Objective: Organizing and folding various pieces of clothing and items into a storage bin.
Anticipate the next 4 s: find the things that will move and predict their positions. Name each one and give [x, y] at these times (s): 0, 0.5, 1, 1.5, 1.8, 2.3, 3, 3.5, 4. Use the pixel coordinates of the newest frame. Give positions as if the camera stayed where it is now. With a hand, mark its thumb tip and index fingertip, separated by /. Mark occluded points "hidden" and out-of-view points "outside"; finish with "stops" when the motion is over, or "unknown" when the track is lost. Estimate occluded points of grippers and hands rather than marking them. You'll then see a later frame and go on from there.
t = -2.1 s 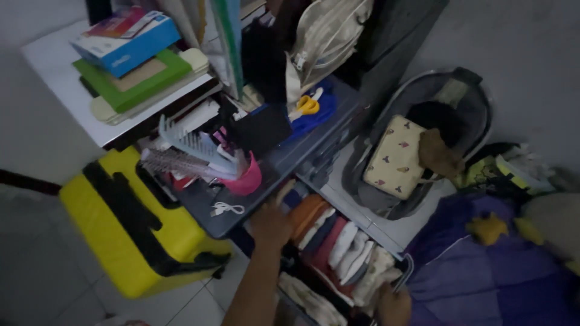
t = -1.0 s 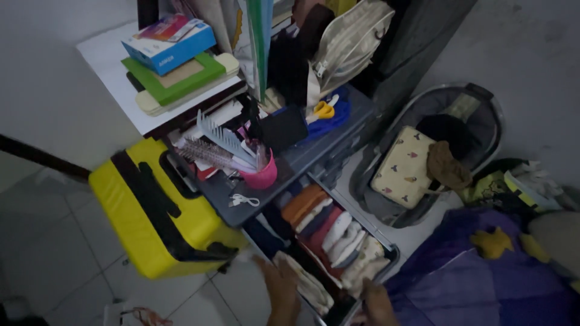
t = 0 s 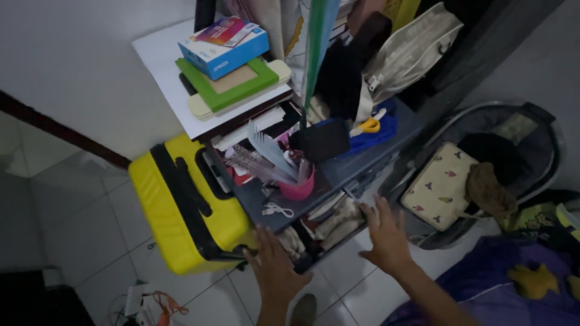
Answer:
gray plastic drawer of light and orange folded clothes: [317, 231] [305, 228] [299, 213] [300, 219] [292, 219] [292, 219] [292, 219] hidden hidden
left hand: [312, 277]/[266, 227] [292, 252]/[265, 222] [279, 228]/[260, 216] [271, 243]/[260, 219] [278, 269]/[264, 242] [332, 262]/[329, 257] [353, 220]/[350, 223] [354, 222]/[358, 216] [364, 190]/[371, 180]
right hand: [357, 248]/[367, 204] [334, 210]/[330, 184] [330, 181]/[330, 172] [333, 213]/[336, 179] [369, 247]/[369, 221] [418, 254]/[420, 246] [412, 224]/[411, 216] [376, 214]/[369, 213] [361, 179]/[355, 176]

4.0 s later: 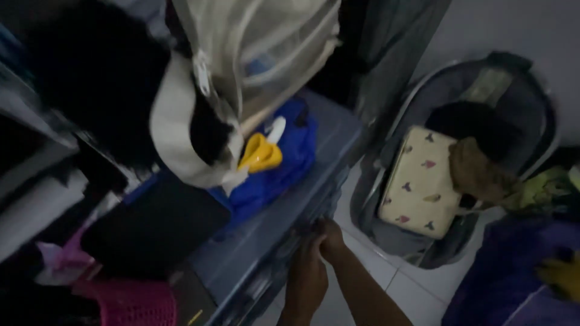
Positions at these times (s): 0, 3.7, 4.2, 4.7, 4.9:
gray storage drawer with blue bag and dark clothes: [313, 228] hidden [42, 251] [81, 286] [78, 296]

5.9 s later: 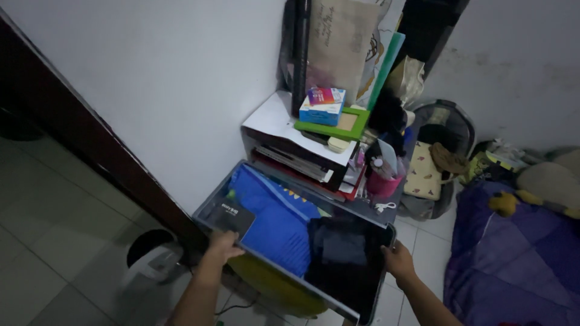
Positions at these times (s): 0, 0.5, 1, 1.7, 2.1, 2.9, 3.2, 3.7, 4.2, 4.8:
gray storage drawer with blue bag and dark clothes: [297, 240] [287, 251] stops
dark gray underwear: [340, 245] [340, 245] [324, 243] [359, 257] [285, 229] [212, 199] stops
maroon underwear: hidden hidden hidden hidden [331, 247] [340, 238] [366, 248] [310, 229] [282, 216] [302, 225]
left hand: [237, 233]/[237, 233] [232, 250]/[226, 245] [284, 251]/[276, 234] [330, 241]/[335, 236] [280, 233]/[269, 218] [291, 224]/[295, 205] [310, 233]/[313, 225] [301, 218]/[301, 209] [269, 215]/[277, 206] [281, 222]/[284, 204]
right hand: [383, 247]/[385, 247] [371, 242]/[388, 222] [330, 259]/[326, 234] [387, 233]/[358, 235] [351, 250]/[348, 247] [350, 247]/[353, 233] [393, 244]/[381, 237] [329, 236]/[334, 233] [270, 252]/[294, 217] [330, 212]/[329, 217]

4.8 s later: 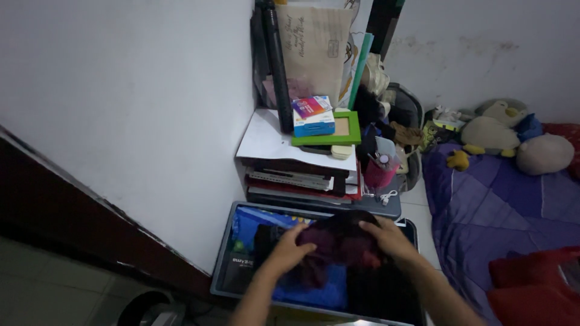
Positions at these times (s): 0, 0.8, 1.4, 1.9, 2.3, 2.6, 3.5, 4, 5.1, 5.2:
dark gray underwear: [266, 246] [266, 246] [266, 246] [266, 246] [266, 246] [266, 246] [266, 246] [266, 246] [266, 260] [266, 260]
maroon underwear: [335, 243] [325, 238] [318, 238] [294, 236] [300, 249] [315, 253] [276, 228] [276, 262] [317, 256] [317, 256]
left hand: [314, 247]/[308, 227] [268, 226]/[274, 217] [266, 212]/[277, 204] [271, 265]/[276, 268] [281, 253]/[281, 257] [278, 254]/[287, 254] [280, 251]/[269, 259] [262, 261]/[281, 262] [254, 260]/[247, 252] [266, 264]/[256, 257]
right hand: [362, 223]/[359, 227] [372, 232]/[378, 223] [372, 247]/[362, 228] [320, 243]/[321, 232] [309, 243]/[307, 233] [318, 245]/[316, 237] [293, 279]/[281, 231] [295, 296]/[279, 278] [324, 245]/[320, 236] [324, 242]/[322, 231]

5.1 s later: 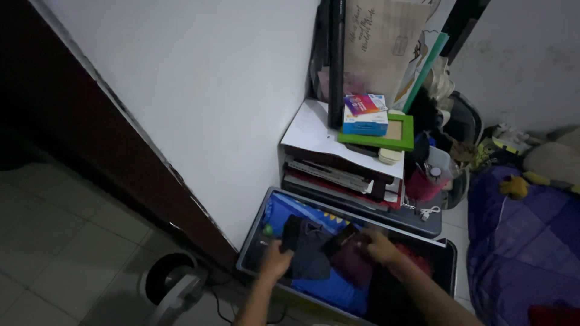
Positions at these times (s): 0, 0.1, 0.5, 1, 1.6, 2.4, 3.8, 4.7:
dark gray underwear: [306, 249] [307, 249] [305, 246] [306, 260] [304, 244] [293, 257] [306, 325] [356, 288]
maroon underwear: [351, 256] [351, 256] [352, 248] [362, 249] [362, 249] [362, 249] [362, 249] [346, 251]
left hand: [287, 248]/[281, 239] [299, 254]/[290, 245] [298, 250]/[293, 242] [299, 232]/[290, 231] [271, 226]/[268, 221] [325, 282]/[314, 272] [289, 297]/[305, 295] [340, 269]/[330, 256]
right hand: [358, 247]/[355, 237] [359, 243]/[357, 232] [362, 238]/[368, 219] [325, 243]/[323, 229] [351, 284]/[342, 279] [324, 271]/[312, 255] outside/[325, 323] [351, 263]/[350, 245]

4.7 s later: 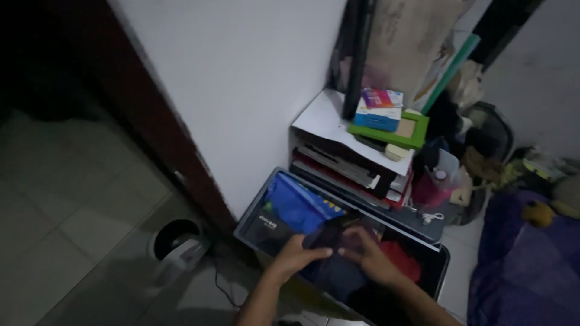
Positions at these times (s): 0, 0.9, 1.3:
dark gray underwear: [337, 272] [351, 244] [328, 223]
maroon underwear: [333, 235] [359, 217] hidden
left hand: [328, 255]/[322, 243] [349, 230]/[344, 222] [322, 212]/[302, 209]
right hand: [342, 253]/[345, 236] [361, 240]/[363, 231] [366, 218]/[366, 220]

